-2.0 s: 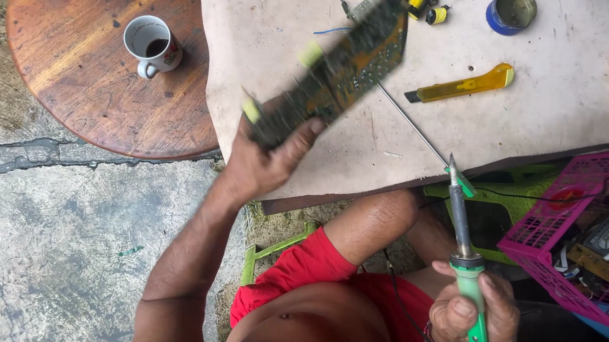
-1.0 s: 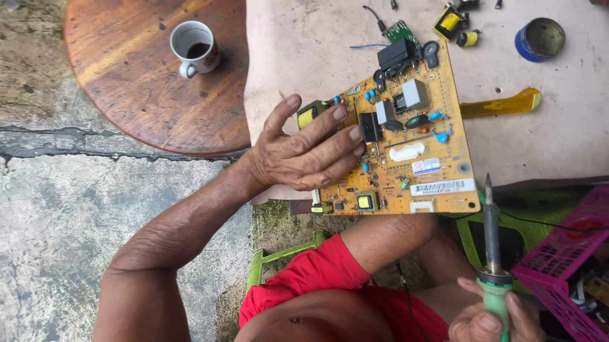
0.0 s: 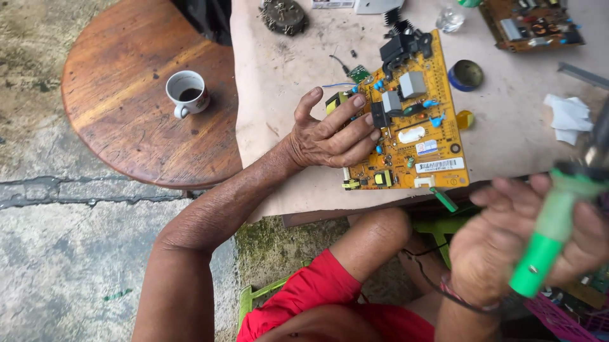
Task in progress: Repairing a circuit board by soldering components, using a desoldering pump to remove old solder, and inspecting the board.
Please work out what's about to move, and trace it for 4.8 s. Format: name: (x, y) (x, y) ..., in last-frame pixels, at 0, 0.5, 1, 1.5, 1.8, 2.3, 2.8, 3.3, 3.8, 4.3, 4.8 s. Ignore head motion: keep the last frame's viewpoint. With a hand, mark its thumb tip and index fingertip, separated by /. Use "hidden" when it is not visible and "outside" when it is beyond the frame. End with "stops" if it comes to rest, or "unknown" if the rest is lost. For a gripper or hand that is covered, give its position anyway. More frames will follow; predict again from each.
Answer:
large orange and green circuit board: (400, 123) (406, 114) (392, 116) (412, 115) (403, 127) (399, 149) (391, 160) (384, 165) (374, 169) (374, 169) (347, 122)
green-handled soldering iron: (579, 176) (545, 133) (515, 140) (553, 121) (517, 93) (488, 104) (489, 107) (453, 115) (439, 120) (445, 141) (487, 178)
left hand: (374, 131)/(371, 135) (376, 124)/(379, 127) (368, 121)/(373, 126) (376, 126)/(381, 128) (373, 168)/(397, 159) (363, 185)/(386, 170) (359, 183)/(360, 172) (355, 180)/(352, 175) (352, 183)/(343, 182) (350, 188)/(350, 192) (333, 147)/(331, 132)
right hand: (508, 219)/(580, 217) (465, 172)/(532, 176) (454, 175)/(494, 180) (491, 157)/(544, 154) (483, 134)/(529, 116) (468, 141)/(501, 119) (460, 146)/(496, 125) (439, 149)/(464, 129) (427, 152)/(447, 132) (430, 172)/(456, 158) (485, 216)/(498, 202)

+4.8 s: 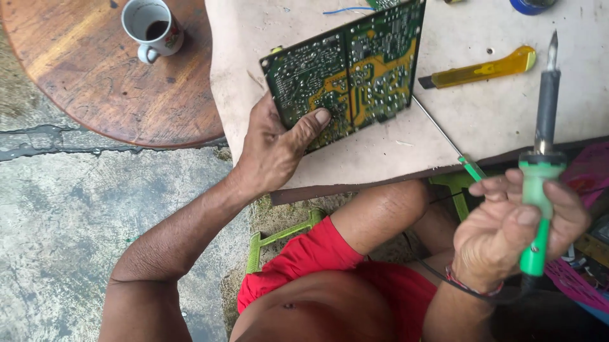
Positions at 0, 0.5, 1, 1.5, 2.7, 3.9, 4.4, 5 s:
large orange and green circuit board: (347, 76) (343, 96) (339, 96) (327, 91) (335, 95) (344, 88) (343, 115) (318, 86)
green-handled soldering iron: (542, 157) (483, 207) (411, 217) (405, 194) (385, 184) (460, 172) (448, 173) (444, 175)
left hand: (326, 113)/(325, 89) (316, 117)/(313, 103) (313, 117)/(315, 97) (302, 102)/(300, 87) (308, 107)/(305, 87) (308, 129)/(302, 115) (320, 156)/(324, 152) (285, 127)/(266, 107)
right hand: (531, 210)/(551, 189) (477, 257)/(489, 240) (417, 264)/(425, 241) (408, 228)/(428, 208) (380, 218)/(398, 204) (446, 218)/(465, 200) (435, 214)/(453, 198) (435, 218)/(450, 199)

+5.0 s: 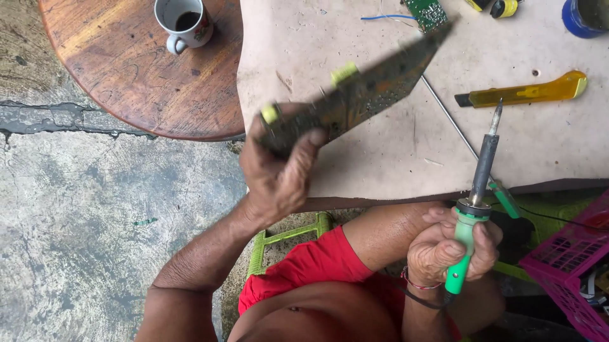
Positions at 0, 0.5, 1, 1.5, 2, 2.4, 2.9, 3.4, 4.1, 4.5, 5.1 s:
large orange and green circuit board: (357, 97) (346, 92) (339, 94) stops
green-handled soldering iron: (475, 201) (416, 218) (404, 209) (397, 210) (393, 207) (391, 204) (392, 205) stops
left hand: (316, 135)/(298, 113) (315, 99)/(310, 83) (311, 95)/(296, 77) (306, 98)/(295, 75) stops
right hand: (460, 245)/(478, 227) (419, 259)/(436, 238) (405, 247)/(415, 226) (395, 245)/(411, 227) (390, 239)/(404, 223) (389, 236)/(400, 221) (390, 237)/(400, 223) (390, 241)/(402, 226) stops

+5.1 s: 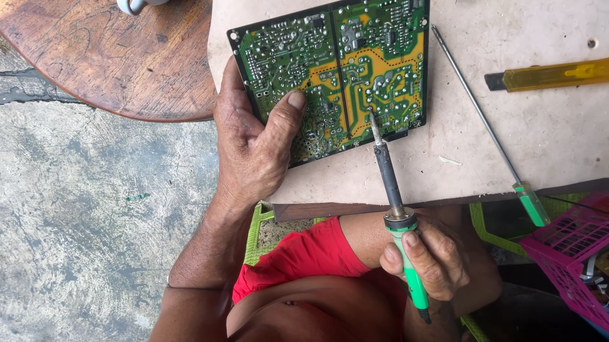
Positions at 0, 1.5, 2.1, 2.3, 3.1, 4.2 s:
large orange and green circuit board: (338, 81) (333, 77) (336, 78) (337, 78) (332, 52) (341, 68)
green-handled soldering iron: (399, 214) (418, 205) (409, 206) (405, 206) (523, 277) outside
left hand: (295, 92)/(276, 56) (291, 87)/(275, 59) (294, 89)/(277, 55) (294, 91)/(277, 57) (292, 76)/(247, 70) (424, 249)/(420, 240)
right hand: (396, 253)/(411, 237) (433, 231)/(412, 218) (405, 249)/(422, 233) (402, 245)/(415, 232) (491, 312)/(509, 295) (590, 269)/outside

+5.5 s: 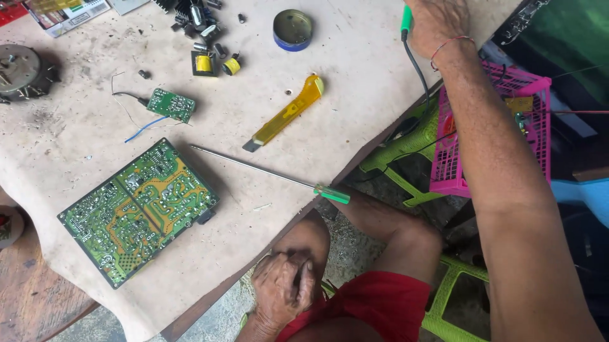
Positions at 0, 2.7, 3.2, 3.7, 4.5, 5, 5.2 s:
green-handled soldering iron: hidden hidden hidden (426, 180) (307, 210) (292, 246) (280, 251)
blue desoldering pump: hidden (31, 338) outside outside outside outside (5, 287)
left hand: (308, 263)/(308, 258) outside/(44, 317) outside outside outside/(62, 340) outside outside/(6, 258)

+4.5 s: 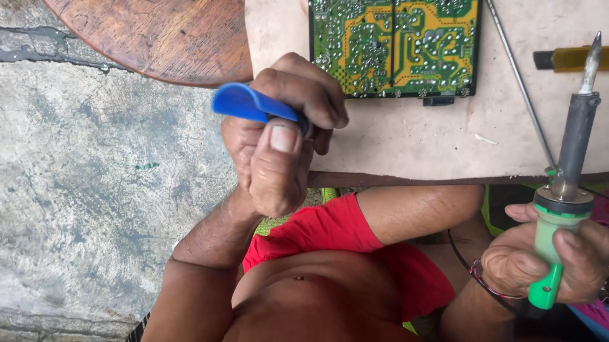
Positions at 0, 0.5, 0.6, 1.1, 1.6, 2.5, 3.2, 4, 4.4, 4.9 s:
green-handled soldering iron: (565, 190) (485, 203) (468, 196) (450, 181) (454, 181) (447, 178) (460, 181) (459, 182) (485, 196) (476, 201)
blue desoldering pump: (281, 112) (303, 35) (384, 2) outside outside outside outside outside outside outside
left hand: (284, 123)/(322, 122) (269, 1)/outside outside outside outside outside outside unknown
right hand: (539, 264)/(569, 232) (476, 250)/(495, 234) (460, 243)/(496, 233) (447, 223)/(472, 208) (454, 216)/(479, 202) (439, 203)/(442, 200) (445, 216)/(472, 195) (447, 216)/(473, 196) (468, 230)/(496, 215) (469, 234)/(492, 220)

